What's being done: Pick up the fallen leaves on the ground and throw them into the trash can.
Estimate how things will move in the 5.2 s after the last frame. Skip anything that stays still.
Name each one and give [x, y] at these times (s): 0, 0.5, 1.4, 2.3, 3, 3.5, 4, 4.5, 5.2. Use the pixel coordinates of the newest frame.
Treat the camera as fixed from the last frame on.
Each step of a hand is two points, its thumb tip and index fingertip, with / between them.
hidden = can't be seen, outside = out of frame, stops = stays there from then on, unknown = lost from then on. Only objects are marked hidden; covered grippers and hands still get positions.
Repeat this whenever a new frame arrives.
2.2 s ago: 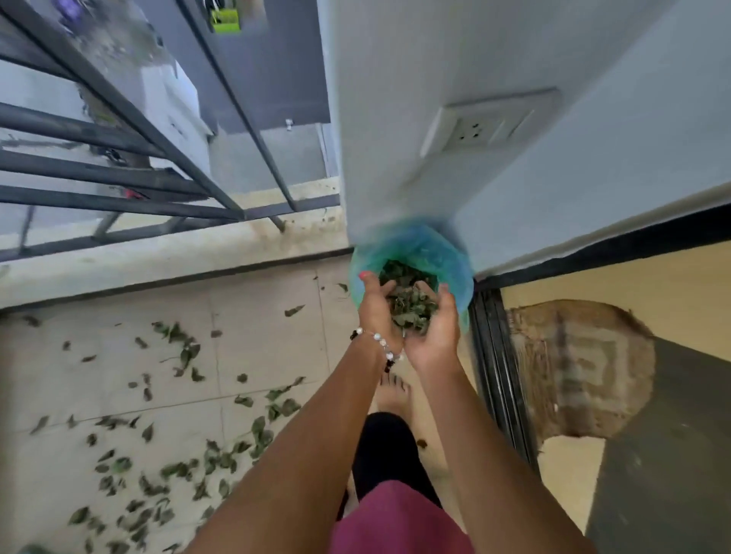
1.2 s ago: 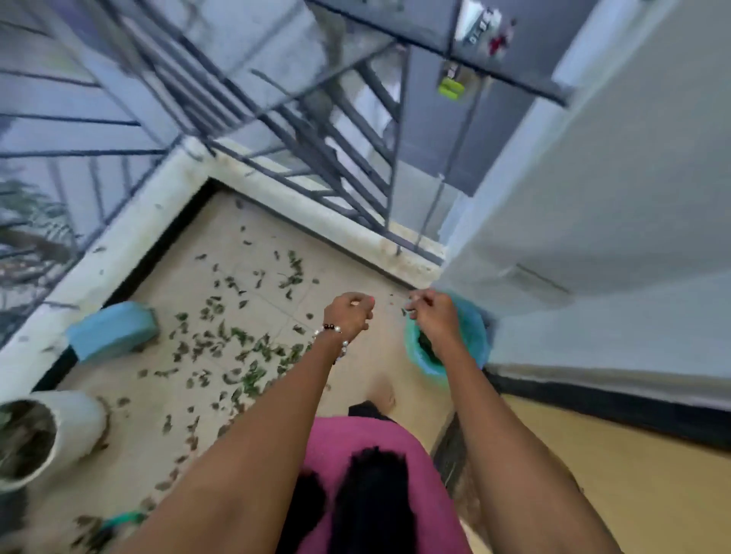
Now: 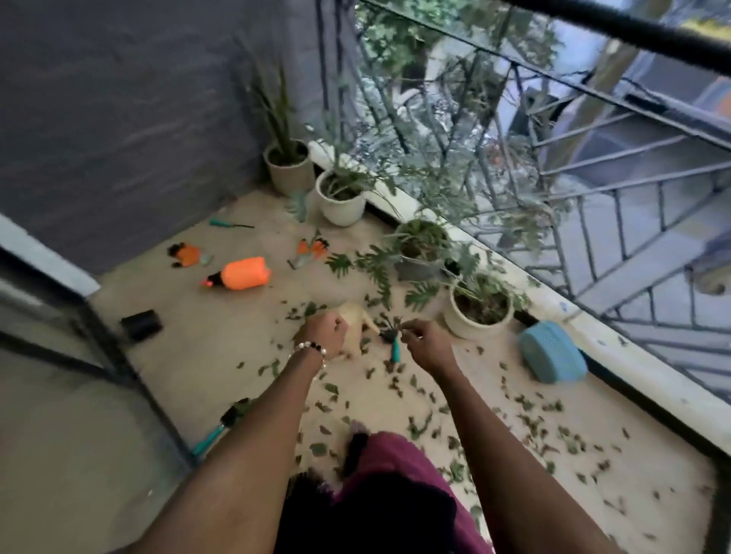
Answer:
second bunch of green leaves: hidden hidden hidden [310, 306] [310, 306] [310, 306] [310, 306] [311, 302] [290, 297]
left hand: [342, 322]/[341, 332] [259, 242]/[259, 250] [209, 165]/[214, 170] [277, 257]/[276, 260] [306, 269]/[307, 273] [300, 289]/[299, 290] [305, 290]/[300, 298] [304, 286]/[299, 288] [306, 287]/[301, 298]
right hand: [406, 336]/[398, 333] [320, 244]/[320, 251] [267, 189]/[265, 191] [279, 280]/[282, 282] [277, 291]/[277, 289] [279, 301]/[281, 301] [289, 290]/[291, 289] [304, 298]/[320, 299] [296, 292]/[299, 291]

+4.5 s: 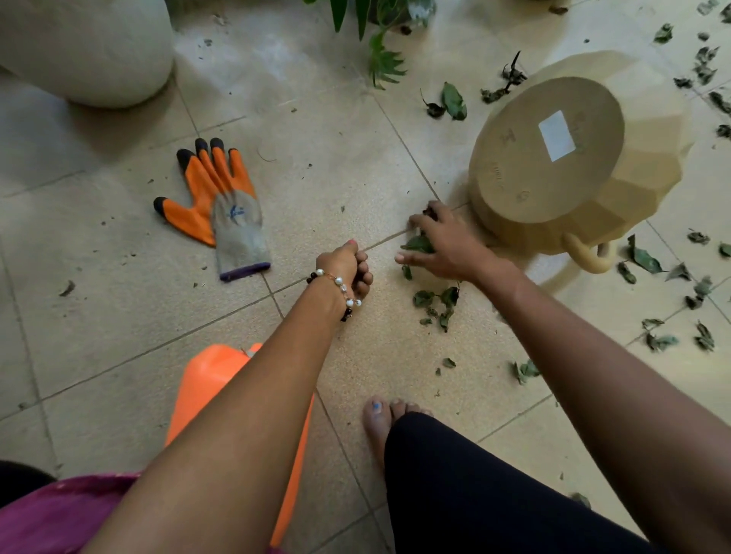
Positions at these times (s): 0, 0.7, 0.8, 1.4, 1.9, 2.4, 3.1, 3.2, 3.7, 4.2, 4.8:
second bunch of green leaves: [419, 242] [418, 283] [407, 292] [393, 302] [390, 296] [419, 298] [437, 308] [434, 311] [414, 323] [420, 323] [434, 349]
left hand: [354, 247]/[364, 259] [375, 235]/[403, 262] [373, 236]/[413, 263] [380, 261]/[383, 266] [364, 257]/[364, 262] [381, 259]/[393, 269] [426, 276]/[440, 277] [421, 274]/[432, 280] [405, 284]/[417, 291] [422, 287]/[436, 300] [440, 304]/[444, 310]
right hand: [398, 256]/[409, 219] [406, 260]/[403, 248] [394, 274]/[389, 263] [441, 242]/[435, 234] [423, 343]/[404, 300] [463, 309]/[463, 290] [456, 289]/[431, 285] [469, 283]/[463, 276] [427, 361]/[426, 329] [467, 336]/[475, 322] [494, 299]/[498, 269]

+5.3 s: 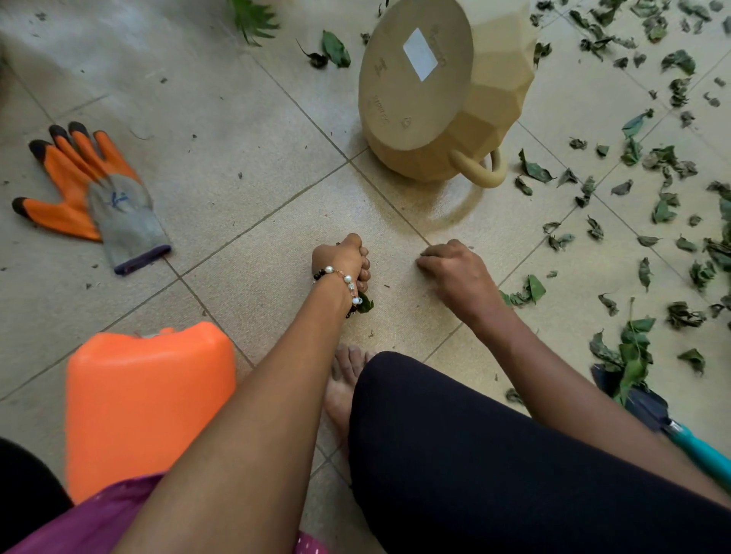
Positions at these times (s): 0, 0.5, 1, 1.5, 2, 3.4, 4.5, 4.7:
second bunch of green leaves: [361, 299] [379, 285] [398, 292] [403, 306] [456, 307] [457, 302] [479, 341] [490, 354]
left hand: [359, 249]/[366, 254] [371, 251]/[377, 259] [398, 249]/[401, 261] [400, 260]/[407, 270] [459, 266]/[465, 279] [453, 255]/[470, 272] [490, 301]/[500, 314] [507, 312]/[515, 329]
right hand: [433, 266]/[420, 255] [383, 269]/[374, 257] [418, 269]/[421, 251] [446, 305]/[439, 295] [466, 285]/[458, 272] [472, 293]/[448, 278] [514, 398]/[509, 383] [530, 379]/[529, 370]

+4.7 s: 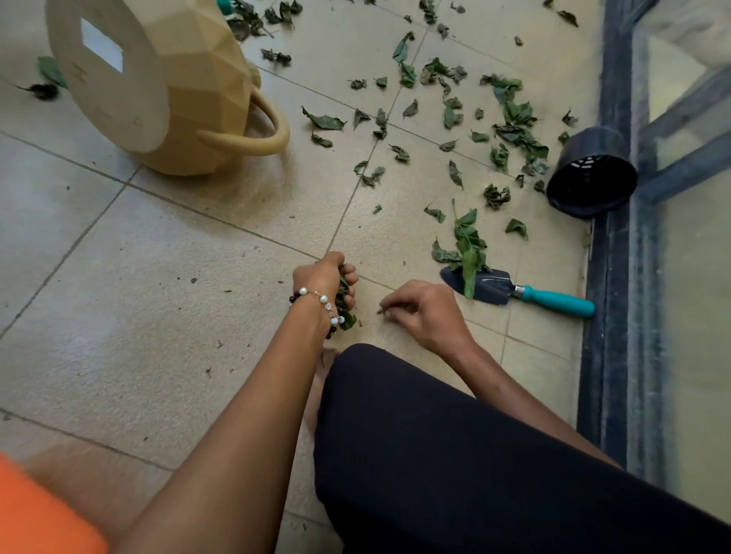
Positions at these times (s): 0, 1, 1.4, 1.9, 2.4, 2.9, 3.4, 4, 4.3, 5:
second bunch of green leaves: [344, 305] [378, 287] [397, 277] [374, 265] [367, 254] [375, 271] [397, 271] [432, 255] [408, 249] [362, 239]
left hand: [344, 260]/[352, 272] [377, 242]/[381, 245] [393, 246]/[400, 253] [362, 235]/[377, 243] [368, 217]/[364, 235] [378, 233]/[369, 252] [387, 225]/[389, 250] [439, 214]/[440, 228] [413, 206]/[415, 220] [359, 199]/[364, 212]
right hand: [387, 310]/[382, 302] [436, 251]/[433, 232] [449, 196]/[455, 188] [387, 263]/[370, 235] [407, 221]/[410, 205] [471, 254]/[475, 258] [410, 251]/[404, 241] [489, 220]/[498, 215] [496, 214]/[494, 215] [442, 172]/[449, 149]

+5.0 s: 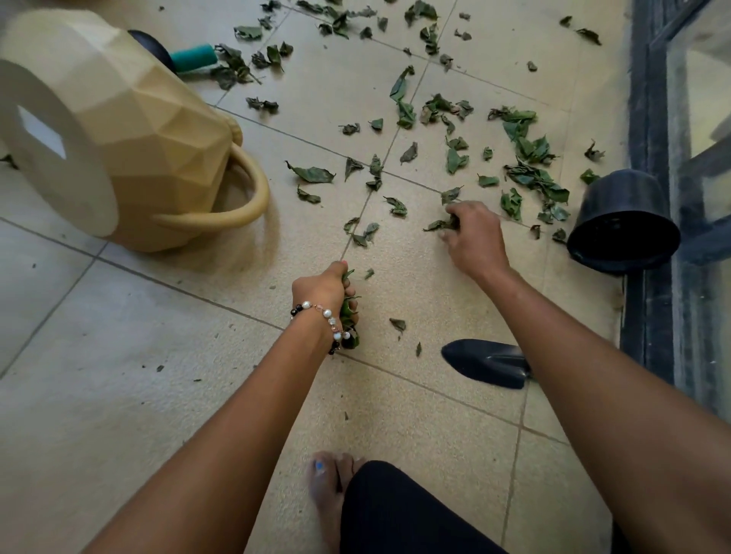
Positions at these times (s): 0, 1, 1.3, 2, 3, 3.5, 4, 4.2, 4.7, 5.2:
second bunch of green leaves: [348, 313] [332, 336] [343, 337] [294, 333] [313, 260] hidden hidden hidden hidden outside
left hand: [346, 265]/[349, 284] [320, 306]/[331, 310] [330, 304]/[335, 319] [278, 301]/[279, 314] [279, 209]/[289, 220] unknown
right hand: [443, 227]/[450, 201] [331, 338]/[308, 309] [376, 302]/[368, 284] [350, 300]/[351, 265] [380, 258]/[380, 243] unknown

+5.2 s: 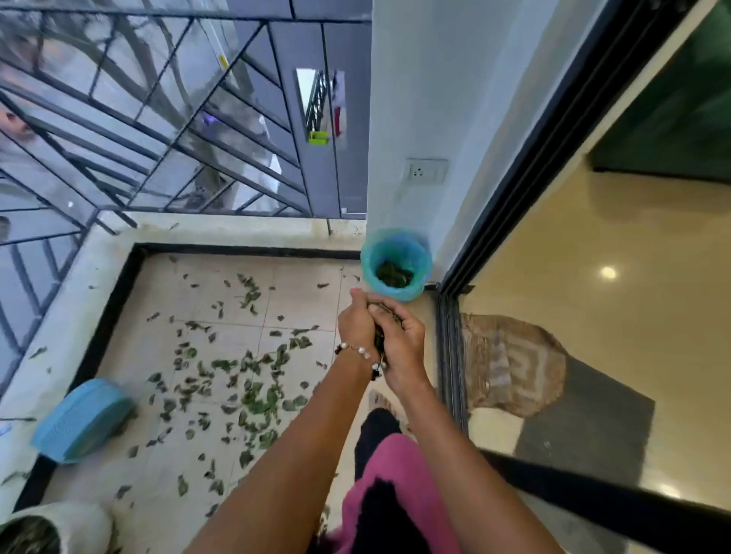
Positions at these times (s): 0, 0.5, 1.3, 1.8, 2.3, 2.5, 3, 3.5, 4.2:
second bunch of green leaves: [379, 331] [394, 256] [392, 269] [392, 269] hidden hidden hidden hidden hidden
left hand: [360, 290]/[387, 304] [390, 231]/[393, 236] [362, 234]/[370, 251] [285, 258]/[292, 260] [130, 502]/[142, 496] outside outside outside outside
right hand: [370, 310]/[367, 300] [393, 239]/[393, 234] [404, 246]/[398, 260] [319, 230]/[317, 236] [158, 401]/[169, 410] [111, 503]/[124, 507] outside outside outside

